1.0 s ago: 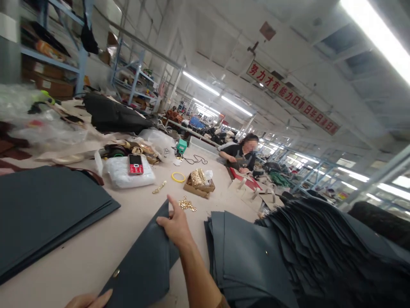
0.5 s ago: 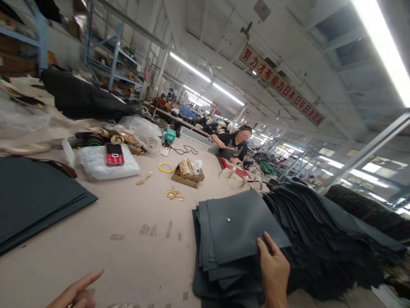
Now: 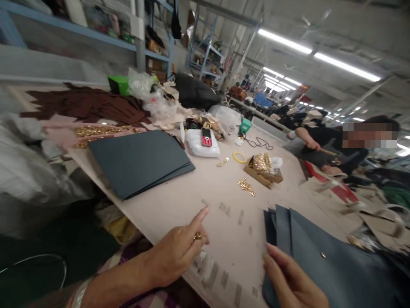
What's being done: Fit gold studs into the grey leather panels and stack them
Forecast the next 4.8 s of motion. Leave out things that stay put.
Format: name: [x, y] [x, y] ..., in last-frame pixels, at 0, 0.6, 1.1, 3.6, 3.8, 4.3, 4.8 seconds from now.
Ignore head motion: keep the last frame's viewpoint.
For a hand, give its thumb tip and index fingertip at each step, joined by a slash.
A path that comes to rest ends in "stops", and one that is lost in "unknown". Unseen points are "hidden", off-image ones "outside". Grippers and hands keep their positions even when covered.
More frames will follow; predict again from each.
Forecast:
grey leather panel: [141, 161] [141, 161] [137, 158] [204, 212] [206, 212] [200, 211] [200, 209]
handful of gold studs: [198, 237] [172, 240] [100, 227] hidden hidden hidden hidden
left hand: [203, 237]/[212, 208] [168, 247]/[183, 210] [117, 214]/[128, 214] [162, 235]/[187, 216] [165, 233]/[190, 216] [172, 238]/[183, 228] [176, 236]/[183, 229]
right hand: [252, 260]/[251, 245] [175, 239]/[167, 242] [142, 169]/[140, 172] [255, 192]/[254, 195] [248, 187]/[247, 191] [184, 208]/[186, 209] [187, 211]/[182, 217]

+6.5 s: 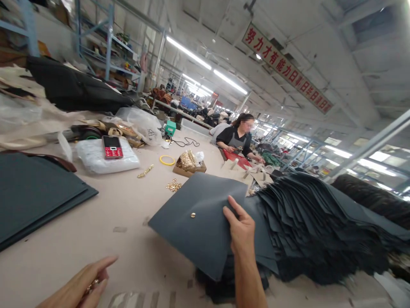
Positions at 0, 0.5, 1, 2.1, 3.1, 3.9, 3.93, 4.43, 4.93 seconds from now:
grey leather panel: [199, 221] [234, 226] [213, 219] stops
grey leather panel: [35, 192] [35, 192] [35, 192] [35, 192] outside outside outside outside outside
handful of gold studs: hidden hidden [70, 298] outside outside hidden hidden hidden hidden
right hand: [225, 208]/[227, 199] [255, 225]/[258, 223] [161, 255]/[160, 246] outside outside outside outside outside [2, 291]/[5, 293]

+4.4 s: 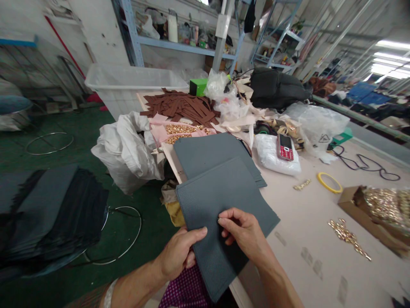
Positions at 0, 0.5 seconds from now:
grey leather panel: [224, 218] [232, 224]
left hand: [208, 229]/[208, 244] [226, 234]/[222, 239]
right hand: [219, 218]/[220, 221] [240, 228]/[239, 228]

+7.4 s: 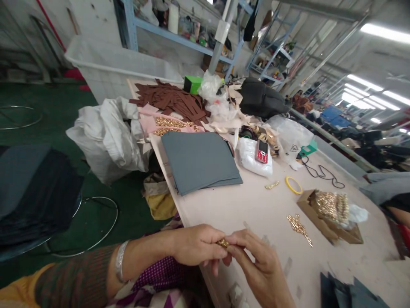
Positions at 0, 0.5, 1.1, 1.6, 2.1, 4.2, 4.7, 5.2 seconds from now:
grey leather panel: [201, 160] [201, 160] [199, 198] [200, 191] [201, 188] hidden hidden hidden
handful of gold studs: [222, 244] [181, 222] [163, 213] [166, 206] [170, 202] hidden hidden hidden
left hand: [233, 257]/[231, 270] [199, 226]/[199, 223] [182, 208]/[187, 207] [184, 203]/[189, 196] [190, 198]/[193, 196] unknown
right hand: [231, 247]/[222, 244] [213, 190]/[211, 188] [211, 215]/[208, 222] [199, 190]/[199, 193] [196, 186]/[197, 189] [310, 241]/[314, 245] [312, 248]/[311, 251] [302, 243]/[299, 238]

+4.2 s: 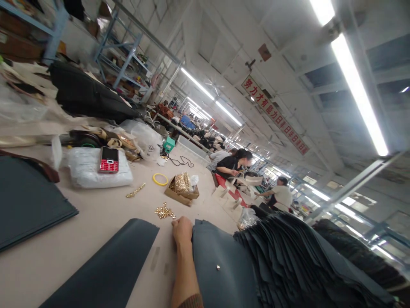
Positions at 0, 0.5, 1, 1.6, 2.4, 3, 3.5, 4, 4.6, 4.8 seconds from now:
grey leather panel: hidden hidden hidden outside outside [127, 282] [155, 251] [221, 265] stops
right hand: [173, 221]/[177, 221] [173, 226]/[173, 229] [150, 237]/[150, 233] outside outside outside [206, 268]/[194, 255] [269, 282]/[269, 273] outside outside

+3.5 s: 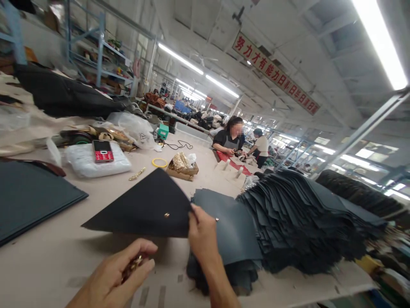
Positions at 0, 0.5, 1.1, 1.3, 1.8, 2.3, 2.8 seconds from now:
grey leather panel: [151, 210] [212, 215] [212, 215] [212, 215] [212, 215] hidden hidden
grey leather panel: [32, 195] [32, 195] [32, 195] [32, 195] [32, 195] [32, 195] outside
handful of gold studs: [133, 266] [103, 279] [60, 298] outside outside outside outside
right hand: [194, 215]/[185, 208] [259, 222]/[262, 218] [76, 287]/[46, 296] [45, 305]/outside outside outside outside

